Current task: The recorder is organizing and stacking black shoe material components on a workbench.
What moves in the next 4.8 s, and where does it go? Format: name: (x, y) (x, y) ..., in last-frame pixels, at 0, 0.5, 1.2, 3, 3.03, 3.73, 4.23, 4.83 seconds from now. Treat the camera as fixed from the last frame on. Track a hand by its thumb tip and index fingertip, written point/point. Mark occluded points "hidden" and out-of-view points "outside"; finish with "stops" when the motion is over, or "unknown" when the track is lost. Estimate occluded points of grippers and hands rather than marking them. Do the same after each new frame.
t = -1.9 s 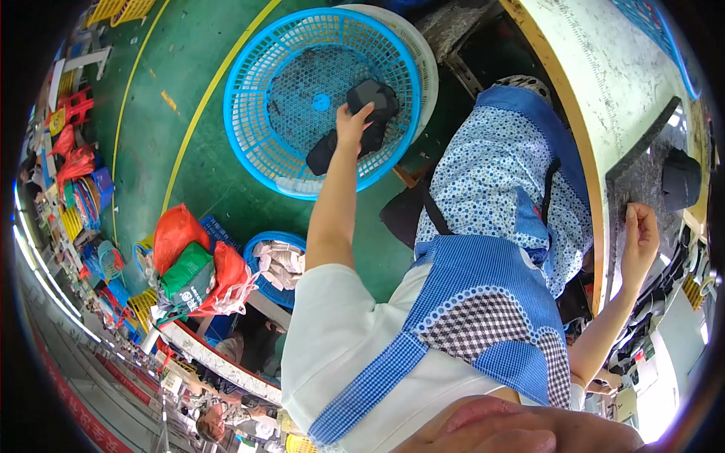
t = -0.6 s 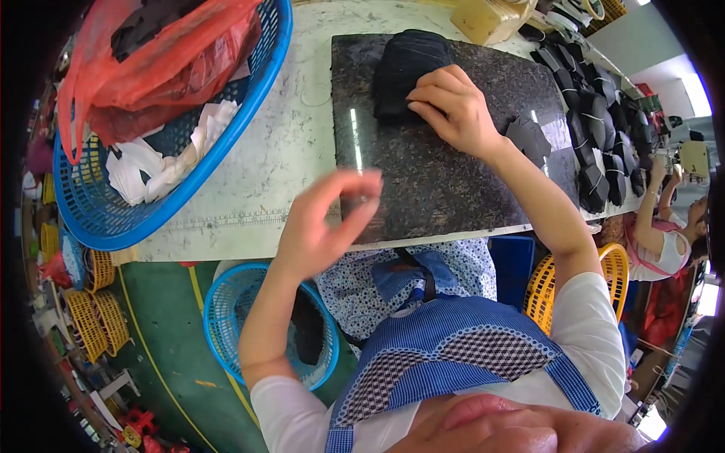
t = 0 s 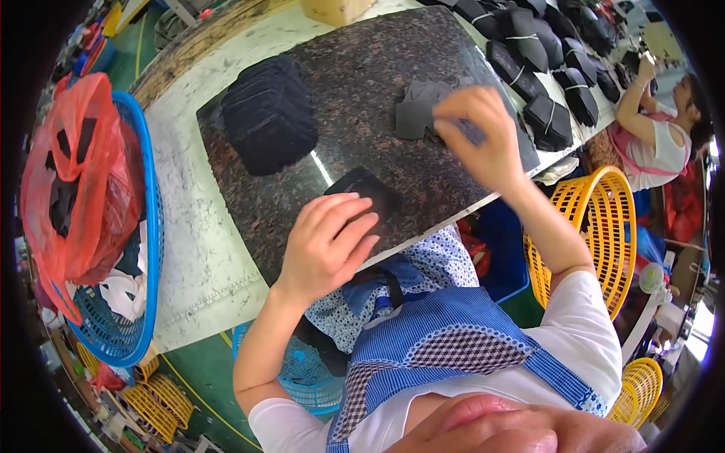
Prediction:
gray notched insert: (421, 118) (411, 254) (368, 205) hidden hidden hidden hidden hidden
gray notched insert: hidden hidden hidden (460, 111) (474, 111) (368, 222) (363, 210) (366, 213)
left hand: (372, 238)/(374, 218) (394, 270)/(390, 259) (354, 217)/(345, 209) (428, 163)/(421, 132) (430, 164)/(422, 129) (357, 237)/(350, 241) (359, 227)/(341, 210) (315, 216)/(301, 200)
right hand: (443, 131)/(445, 115) (425, 262)/(424, 248) (383, 196)/(408, 186) (487, 114)/(487, 105) (495, 112)/(494, 103) (395, 218)/(412, 225) (385, 206)/(411, 198) (283, 133)/(280, 124)

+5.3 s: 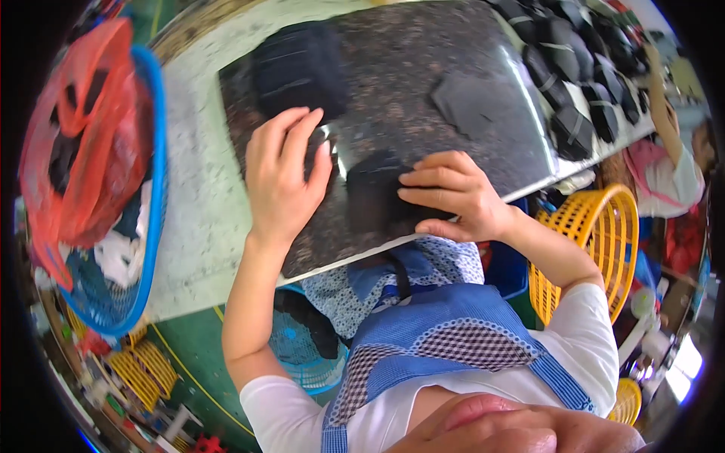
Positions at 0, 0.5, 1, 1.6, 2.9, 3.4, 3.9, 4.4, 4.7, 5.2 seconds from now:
black fabric shoe piece: (385, 199) (369, 184) (369, 184) (369, 184) (369, 184) (369, 184) hidden hidden hidden hidden
gray notched insert: hidden (463, 105) (575, 136) (427, 195) (406, 205) (386, 206) hidden hidden hidden hidden
black fabric shoe piece: hidden hidden hidden hidden (300, 105) (296, 100) (383, 199) (386, 193) stops
gray notched insert: hidden hidden hidden hidden hidden hidden hidden (463, 106) (463, 102) (533, 94)
left hand: (328, 147)/(328, 118) (425, 126)/(446, 77) (457, 147)/(444, 104) (437, 192)/(445, 199) (389, 246)/(396, 207) (322, 186)/(307, 160) (329, 139)/(325, 112) (451, 127)/(454, 80) (450, 128)/(450, 76) (455, 147)/(456, 89)
right hand: (426, 216)/(415, 187) (455, 133)/(473, 114) (525, 111)/(540, 102) (448, 232)/(462, 194) (413, 190)/(432, 182) (328, 108)/(322, 97) (416, 211)/(408, 194) (472, 102)/(468, 74) (468, 95)/(468, 78) (548, 102)/(550, 98)

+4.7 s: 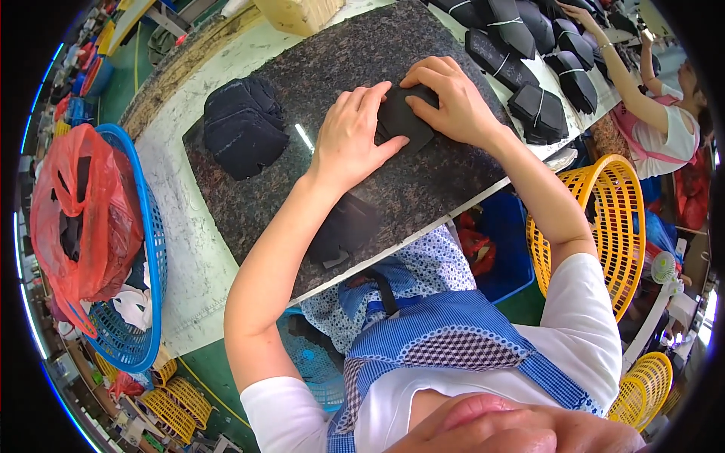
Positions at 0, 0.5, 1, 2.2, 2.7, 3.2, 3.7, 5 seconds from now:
gray notched insert: (408, 111) (471, 84) (349, 239) (342, 234) hidden hidden hidden hidden
black fabric shoe piece: hidden hidden (250, 149) (243, 147) (344, 236) stops
gray notched insert: hidden hidden hidden hidden hidden (407, 110) (373, 194) (348, 226)
left hand: (401, 140)/(388, 88) (408, 160)/(395, 101) (341, 252)/(337, 257) (278, 204)/(255, 180) (322, 177)/(319, 159) (386, 143)/(393, 114) (373, 181)/(384, 175) (295, 219)/(286, 220)
right hand: (413, 101)/(411, 84) (493, 87)/(494, 83) (375, 230)/(397, 240) (271, 137)/(270, 131) (400, 184)/(395, 156) (428, 142)/(416, 127) (401, 222)/(401, 186) (282, 153)/(269, 141)

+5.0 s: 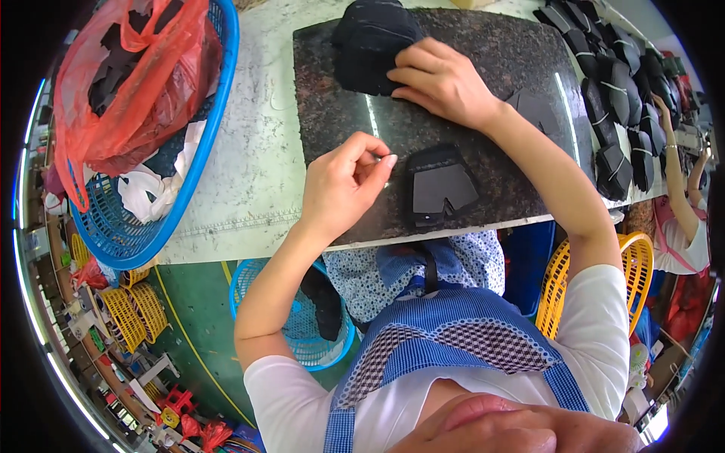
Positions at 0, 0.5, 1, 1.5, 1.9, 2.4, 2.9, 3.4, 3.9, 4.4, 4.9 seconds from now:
black fabric shoe piece: (369, 66) (375, 58) (431, 161) (431, 161) (431, 161) (431, 161) (431, 161) (431, 161) (431, 161) (431, 161) hidden
gray notched insert: hidden hidden hidden (544, 114) (579, 154) (431, 193) (450, 194) (438, 199) stops
small stack of black fabric pieces: hidden hidden hidden hidden hidden hidden hidden (377, 66) (391, 112) (402, 111) (393, 110)
black fabric shoe piece: hidden hidden hidden hidden hidden hidden hidden hidden hidden (438, 51) (449, 190)
left hand: (395, 159)/(383, 156) (421, 141)/(401, 89) (433, 131)/(442, 110) (498, 142)/(507, 113) (502, 168)/(516, 115) (413, 192)/(395, 203) (431, 219)/(426, 192) (371, 77)/(343, 44) (361, 120)/(346, 100) (391, 148)/(388, 127) (492, 134)/(493, 104)
right hand: (401, 92)/(397, 74) (420, 42)/(420, 43) (514, 166)/(521, 143) (545, 114)/(549, 108) (583, 157)/(586, 149) (448, 183)/(463, 194) (454, 183)/(475, 180) (396, 65)/(394, 28) (418, 104)/(417, 80) (450, 80)/(448, 73) (528, 109)/(529, 90)

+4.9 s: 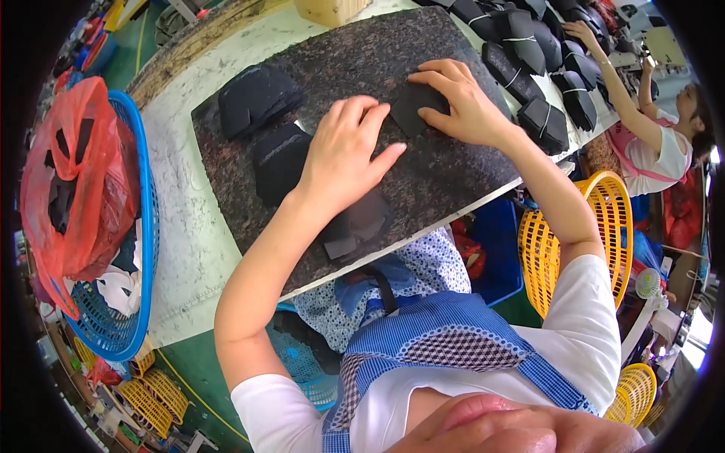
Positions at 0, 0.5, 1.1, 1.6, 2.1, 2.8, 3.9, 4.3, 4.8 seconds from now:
gray notched insert: (418, 106) (472, 72) (352, 211) (352, 204) (355, 206) hidden hidden hidden hidden
black fabric shoe piece: hidden hidden (292, 169) (292, 169) (293, 171) (349, 218) (355, 224) stops
gray notched insert: hidden hidden hidden hidden hidden hidden (415, 125) (353, 160) (394, 292)
gray notched insert: hidden hidden hidden hidden hidden hidden (426, 128) (402, 133) (419, 120)
left hand: (394, 146)/(385, 115) (420, 155)/(405, 108) (342, 226)/(322, 248) (324, 222)/(301, 231) (278, 206)/(260, 190) (296, 192)/(294, 180) (425, 124)/(421, 118) (326, 176)/(324, 170) (382, 308)/(378, 302)
right hand: (429, 103)/(423, 85) (492, 76)/(494, 72) (377, 205)/(401, 224) (375, 197)/(407, 190) (309, 162)/(306, 150) (386, 227)/(373, 209) (422, 147)/(439, 132) (435, 124)/(435, 126) (418, 284)/(429, 284)

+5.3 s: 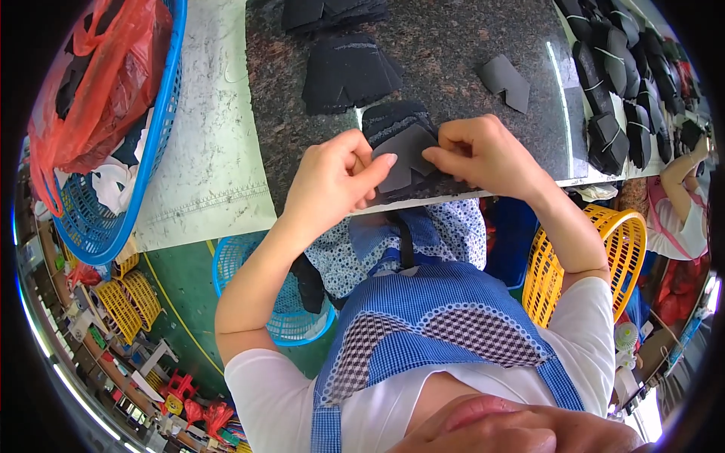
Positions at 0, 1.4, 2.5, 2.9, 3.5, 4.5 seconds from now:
gray notched insert: (505, 82) (506, 78) (411, 173) (399, 161) hidden hidden
black fabric shoe piece: hidden (406, 156) (399, 134) (399, 134) hidden hidden
black fabric shoe piece: hidden (358, 75) (358, 75) (358, 75) (349, 76) (318, 205)
red plastic bag of pieces: (97, 88) (97, 88) (97, 88) (97, 88) (97, 88) (74, 112)
left hand: (392, 159)/(365, 171) (399, 205)/(410, 178) (390, 186)/(378, 201) (382, 159)/(369, 173) (428, 228)/(433, 157) (134, 90)/(119, 76)
right hand: (434, 153)/(463, 162) (511, 93)/(525, 78) (430, 179)/(460, 198) (420, 161)/(459, 168) (387, 90)/(389, 68) (95, 115)/(67, 119)

